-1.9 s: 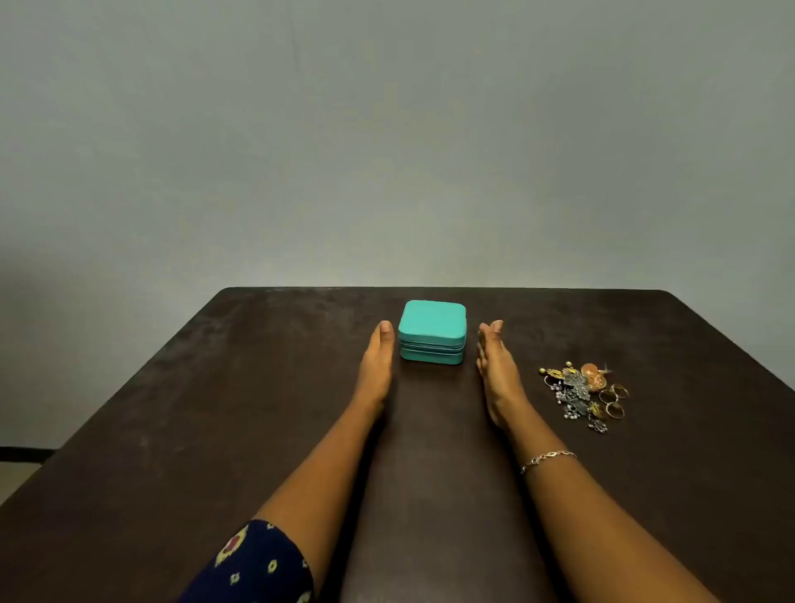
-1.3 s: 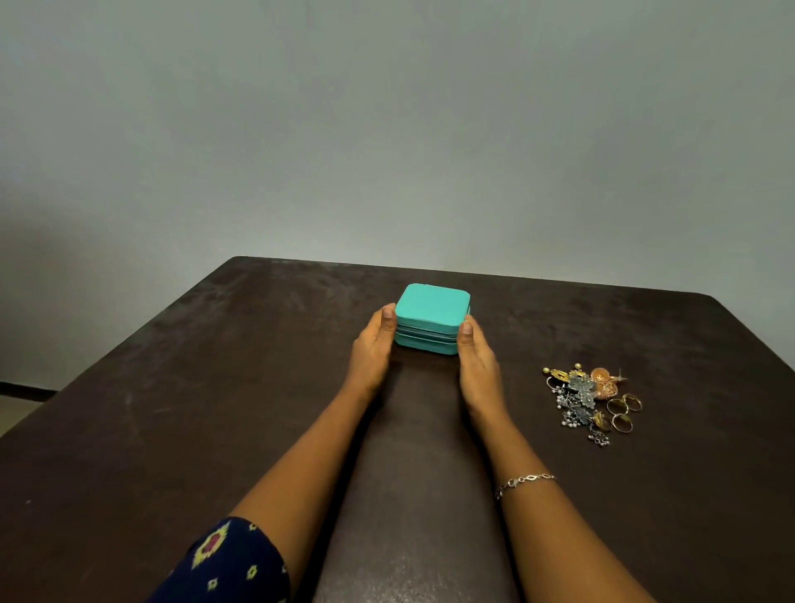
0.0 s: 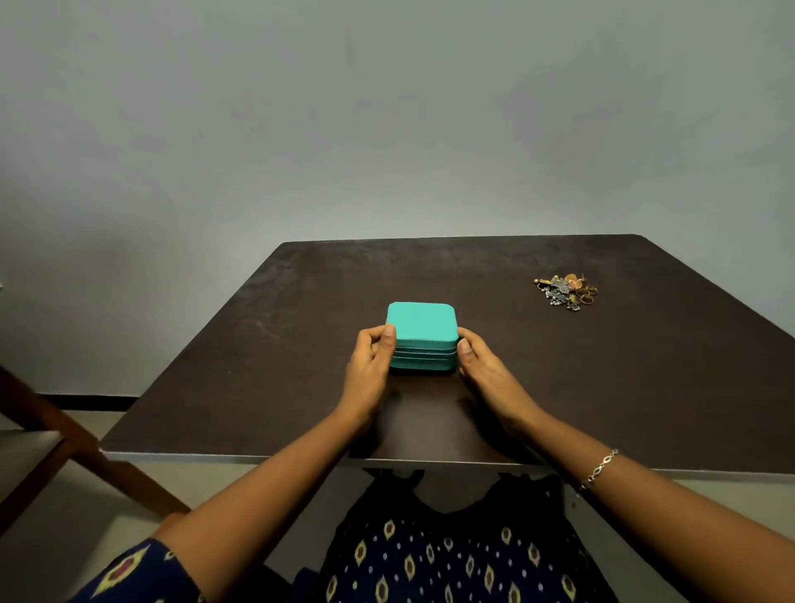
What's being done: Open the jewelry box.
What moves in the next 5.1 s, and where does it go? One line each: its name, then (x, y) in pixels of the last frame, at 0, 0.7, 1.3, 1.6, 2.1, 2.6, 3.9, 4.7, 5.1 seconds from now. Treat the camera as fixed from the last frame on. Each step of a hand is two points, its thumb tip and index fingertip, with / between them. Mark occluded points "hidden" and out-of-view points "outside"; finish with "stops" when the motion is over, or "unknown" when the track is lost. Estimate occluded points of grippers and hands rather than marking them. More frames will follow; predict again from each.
left hand: (393, 324)/(398, 331) (413, 334)/(397, 316) (427, 355)/(404, 307) (427, 354)/(405, 307) (427, 354)/(406, 307) (427, 355)/(405, 309) (428, 354)/(403, 306) (461, 369)/(433, 389) (452, 358)/(437, 361)
right hand: (454, 336)/(444, 325) (472, 342)/(467, 323) (467, 337)/(442, 307) (454, 327)/(433, 311) (452, 318)/(443, 316) (458, 316)/(451, 315) (473, 371)/(467, 371) (490, 383)/(453, 328) (492, 384)/(450, 332)

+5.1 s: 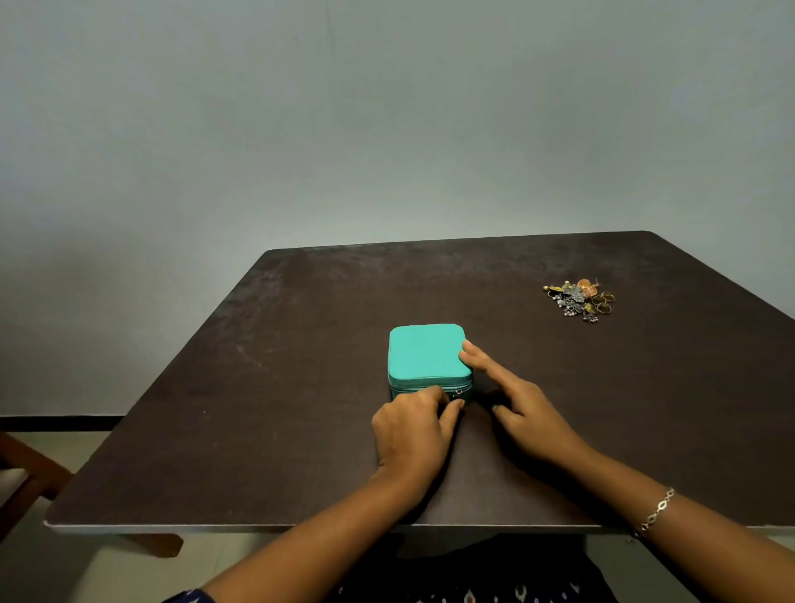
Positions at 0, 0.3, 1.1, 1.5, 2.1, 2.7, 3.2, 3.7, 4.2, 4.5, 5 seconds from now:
left hand: (461, 388)/(443, 389) (462, 385)/(445, 393) (399, 385)/(387, 390) (380, 387)/(366, 392) (372, 376)/(368, 375) (387, 401)/(380, 407) (378, 372)/(370, 378) (383, 341)/(380, 345) (405, 347)/(398, 332) (429, 412)/(404, 330) (428, 412)/(401, 323)
right hand: (506, 414)/(457, 355) (505, 413)/(458, 356) (504, 410)/(457, 356) (491, 409)/(454, 357) (475, 406)/(452, 360) (465, 398)/(464, 356) (470, 397)/(465, 354) (467, 394)/(464, 352) (464, 394)/(461, 352) (460, 393)/(463, 352) (453, 307)/(455, 297)

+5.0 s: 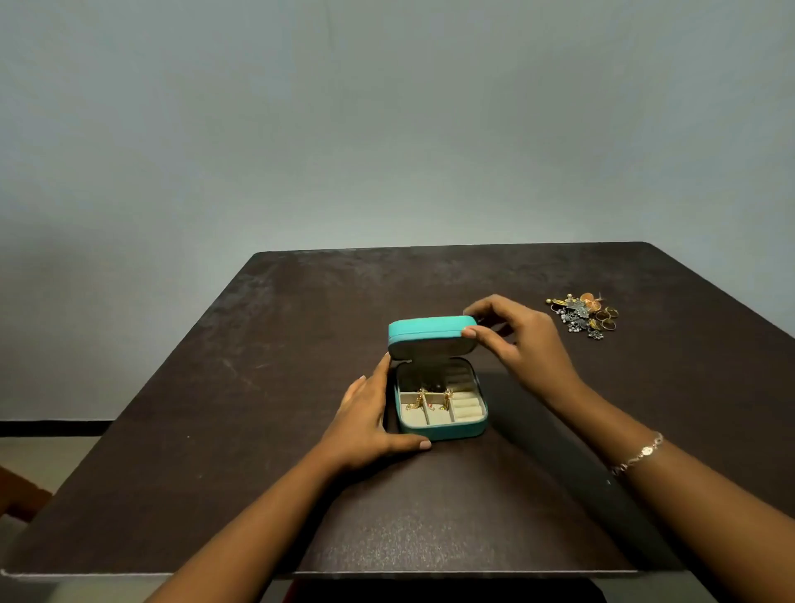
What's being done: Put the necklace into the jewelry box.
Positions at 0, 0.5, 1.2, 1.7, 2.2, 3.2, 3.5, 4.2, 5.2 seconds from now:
gold beaded necklace with pearl pendant: (432, 395) (432, 395) (432, 395) (432, 395) (428, 385) (434, 355) (438, 344) (434, 326) (454, 296)
left hand: (434, 441)/(405, 341) (436, 424)/(392, 343) (421, 395)/(402, 345) (400, 380)/(407, 351) (423, 400)/(404, 352) (427, 347)/(438, 338) (432, 359)/(438, 351) (437, 355)/(437, 354) (404, 354)/(408, 358)
right hand: (462, 328)/(463, 316) (460, 287)/(454, 284) (449, 354)/(440, 350) (444, 378)/(431, 368) (433, 367)/(431, 359) (441, 316)/(439, 320) (440, 301)/(435, 297) (432, 258)/(427, 253) (515, 211)/(514, 203)

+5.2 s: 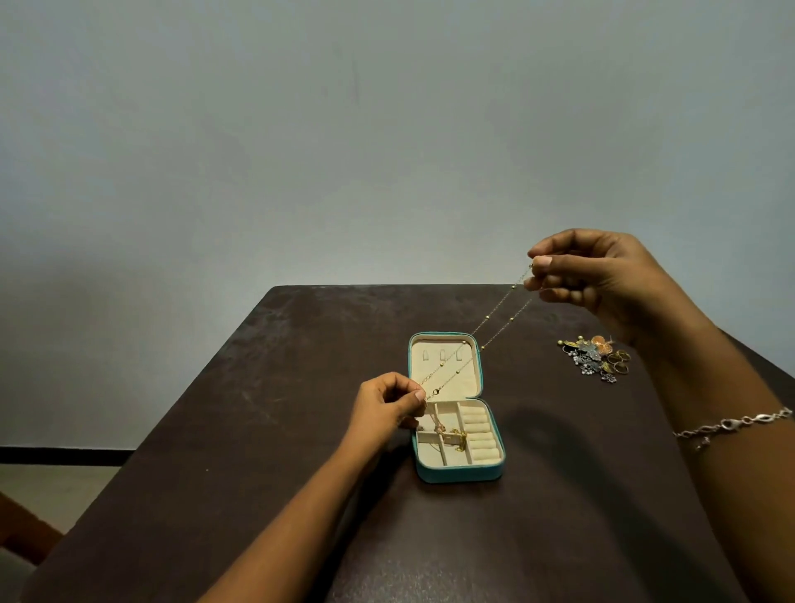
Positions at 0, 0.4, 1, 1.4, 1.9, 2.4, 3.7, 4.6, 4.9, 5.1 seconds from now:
gold beaded necklace with pearl pendant: (476, 338) (488, 363) (484, 379) (483, 384) (473, 402) (444, 409) (435, 397) (442, 390) (433, 403) (433, 402)
left hand: (423, 392)/(427, 396) (412, 377)/(418, 383) (400, 370)/(408, 378) (395, 368)/(405, 377) (398, 373)/(409, 381) (396, 365)/(407, 372) (407, 372)/(415, 375) (413, 371)/(419, 374) (412, 366)/(419, 369) (417, 365)/(423, 369)
right hand: (533, 261)/(532, 255) (560, 319)/(560, 312) (550, 360)/(549, 355) (548, 370)/(547, 365) (543, 397)/(532, 401) (487, 411)/(474, 411) (436, 371)/(436, 371) (441, 350)/(441, 351) (438, 408)/(438, 409) (449, 382)/(443, 376)

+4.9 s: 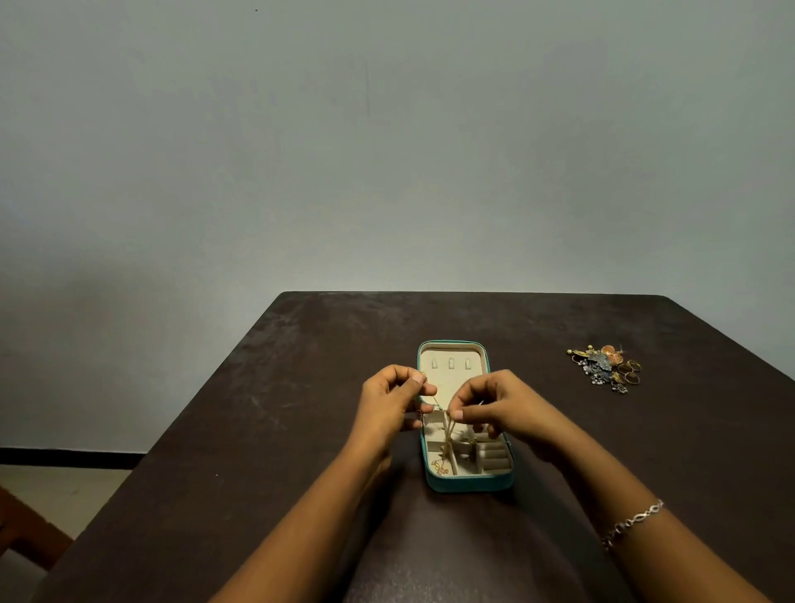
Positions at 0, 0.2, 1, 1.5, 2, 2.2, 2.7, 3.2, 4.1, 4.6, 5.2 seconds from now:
gold beaded necklace with pearl pendant: (443, 412) (443, 411) (461, 388) (516, 386) (627, 421) (640, 430) (637, 431) (613, 441) (670, 447) (578, 460) (578, 460)
left hand: (422, 374)/(429, 378) (428, 373)/(433, 378) (399, 334)/(407, 335) (429, 311)/(432, 313) (496, 317)/(504, 316) (503, 321)/(520, 320) (539, 350)/(553, 351) (516, 362)/(528, 376) (513, 358)/(501, 359) (422, 423)/(426, 422) (420, 432)/(427, 419)
right hand: (449, 417)/(449, 418) (459, 391)/(453, 385) (505, 400)/(501, 403) (556, 437)/(548, 437) (615, 518)/(625, 509) (614, 526)/(628, 536) (582, 528)/(581, 503) (575, 505)/(575, 503) (591, 502)/(606, 514) (554, 512)/(558, 509) (433, 440)/(432, 428)

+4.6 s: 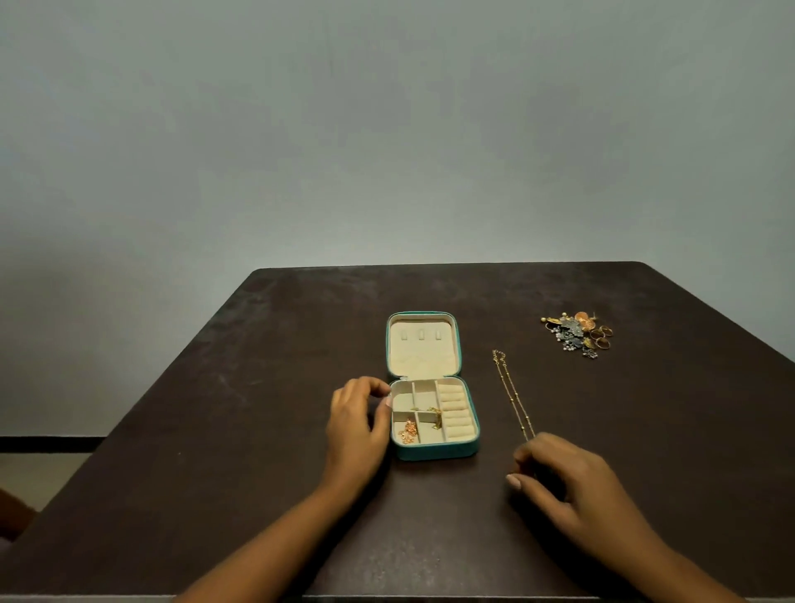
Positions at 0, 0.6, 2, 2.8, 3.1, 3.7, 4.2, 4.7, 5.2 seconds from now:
thin rose-gold chain necklace: (407, 431) (406, 428) (417, 389) (421, 378) (423, 387) (404, 387) (398, 386) (407, 383) (388, 388)
left hand: (385, 396)/(389, 394) (384, 404)/(391, 392) (410, 376)/(413, 365) (399, 376)/(414, 369) (417, 368)/(416, 360) (403, 347)/(398, 348) (385, 337)/(390, 342) (381, 340)/(388, 344) (373, 335)/(387, 346)
right hand: (508, 477)/(513, 474) (396, 411)/(397, 400) (413, 362)/(406, 354) (433, 348)/(426, 344) (419, 360)/(415, 352) (407, 378)/(398, 369) (418, 359)/(409, 363) (408, 372)/(403, 377) (445, 331)/(455, 357)

